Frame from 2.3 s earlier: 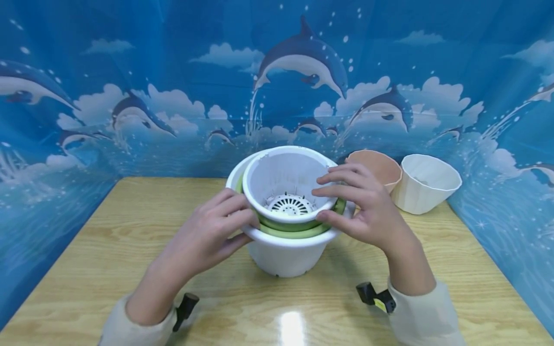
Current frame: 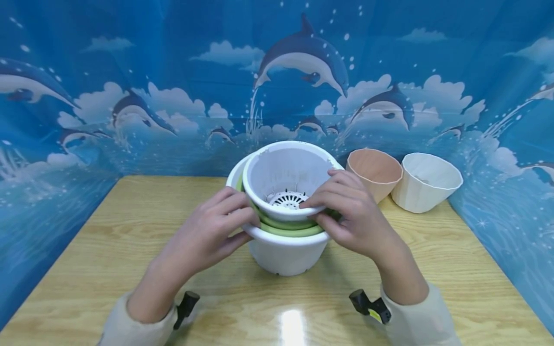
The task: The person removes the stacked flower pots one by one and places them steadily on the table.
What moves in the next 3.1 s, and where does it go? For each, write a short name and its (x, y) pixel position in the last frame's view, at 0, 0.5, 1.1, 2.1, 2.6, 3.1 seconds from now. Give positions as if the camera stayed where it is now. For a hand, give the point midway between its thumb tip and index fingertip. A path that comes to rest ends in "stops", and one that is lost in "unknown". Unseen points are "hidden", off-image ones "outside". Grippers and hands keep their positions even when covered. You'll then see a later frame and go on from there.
small white flower pot: (291, 184) (292, 181) (293, 178) (296, 175) stops
right hand: (309, 211) (307, 207) (309, 200) stops

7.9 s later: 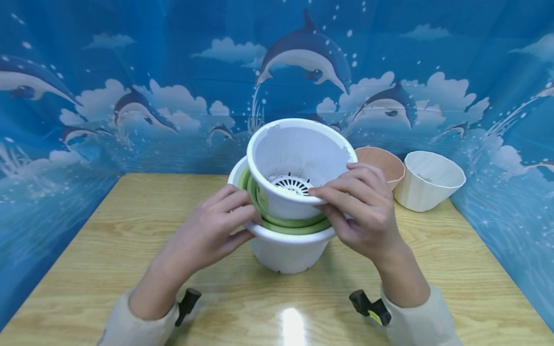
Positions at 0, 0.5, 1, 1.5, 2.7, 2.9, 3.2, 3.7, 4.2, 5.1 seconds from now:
small white flower pot: (300, 169) (305, 165) (318, 153) (401, 102) (325, 162) (322, 169) (322, 168) (321, 166) (323, 158) (323, 158)
smaller green flower pot: (288, 223) (288, 223) (288, 223) (288, 223) (263, 203) (263, 203) (263, 203) (263, 202) (268, 200) (267, 198)
larger green flower pot: (289, 231) (289, 231) (289, 231) (289, 231) (263, 251) (263, 252) (263, 252) (262, 250) (268, 246) (262, 246)
large white flower pot: (289, 241) (289, 241) (289, 241) (290, 243) (263, 261) (263, 261) (263, 261) (263, 260) (269, 255) (267, 255)
left hand: (258, 232) (258, 232) (258, 232) (253, 231) (207, 245) (208, 246) (208, 246) (210, 246) (219, 241) (219, 240)
right hand: (314, 197) (322, 194) (341, 190) (397, 160) (330, 178) (326, 183) (328, 184) (331, 184) (337, 168) (281, 234)

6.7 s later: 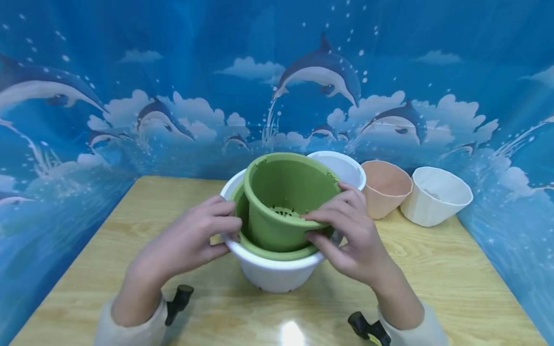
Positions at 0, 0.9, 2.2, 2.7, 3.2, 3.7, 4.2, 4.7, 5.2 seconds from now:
smaller green flower pot: (291, 201) (315, 180) (376, 156) (383, 160) (391, 163) (394, 169) (398, 180) (399, 188) (398, 201)
right hand: (306, 225) (350, 211) (398, 194) (399, 183) (403, 180) (405, 183) (401, 183) (402, 188) (407, 191)

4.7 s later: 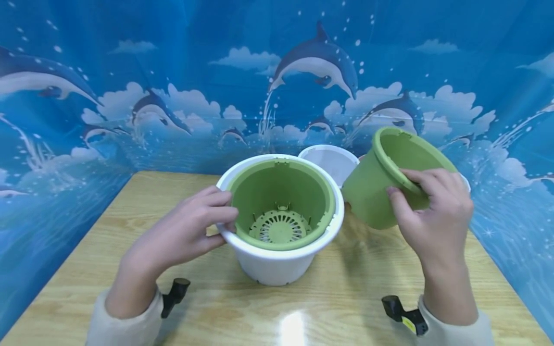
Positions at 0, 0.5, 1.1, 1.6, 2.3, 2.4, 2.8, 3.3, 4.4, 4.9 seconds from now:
smaller green flower pot: (396, 178) (395, 190) (394, 207) (403, 219) (412, 222) (412, 222) (419, 224) (423, 221) (427, 222) (427, 222)
right hand: (398, 177) (404, 181) (391, 192) (393, 202) (400, 204) (399, 206) (400, 214) (395, 213) (316, 222) (295, 242)

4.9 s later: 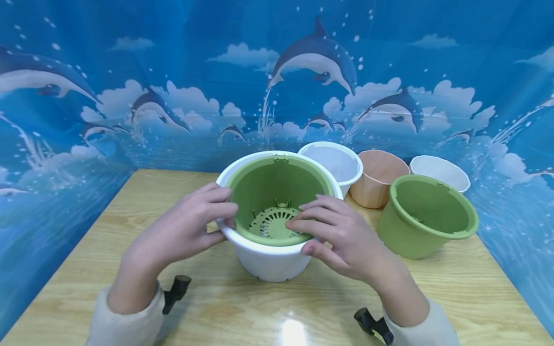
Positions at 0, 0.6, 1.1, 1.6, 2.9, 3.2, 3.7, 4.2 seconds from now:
right hand: (294, 238) (292, 242) (292, 244) (291, 242) (295, 232) (306, 225) (298, 234) (310, 225)

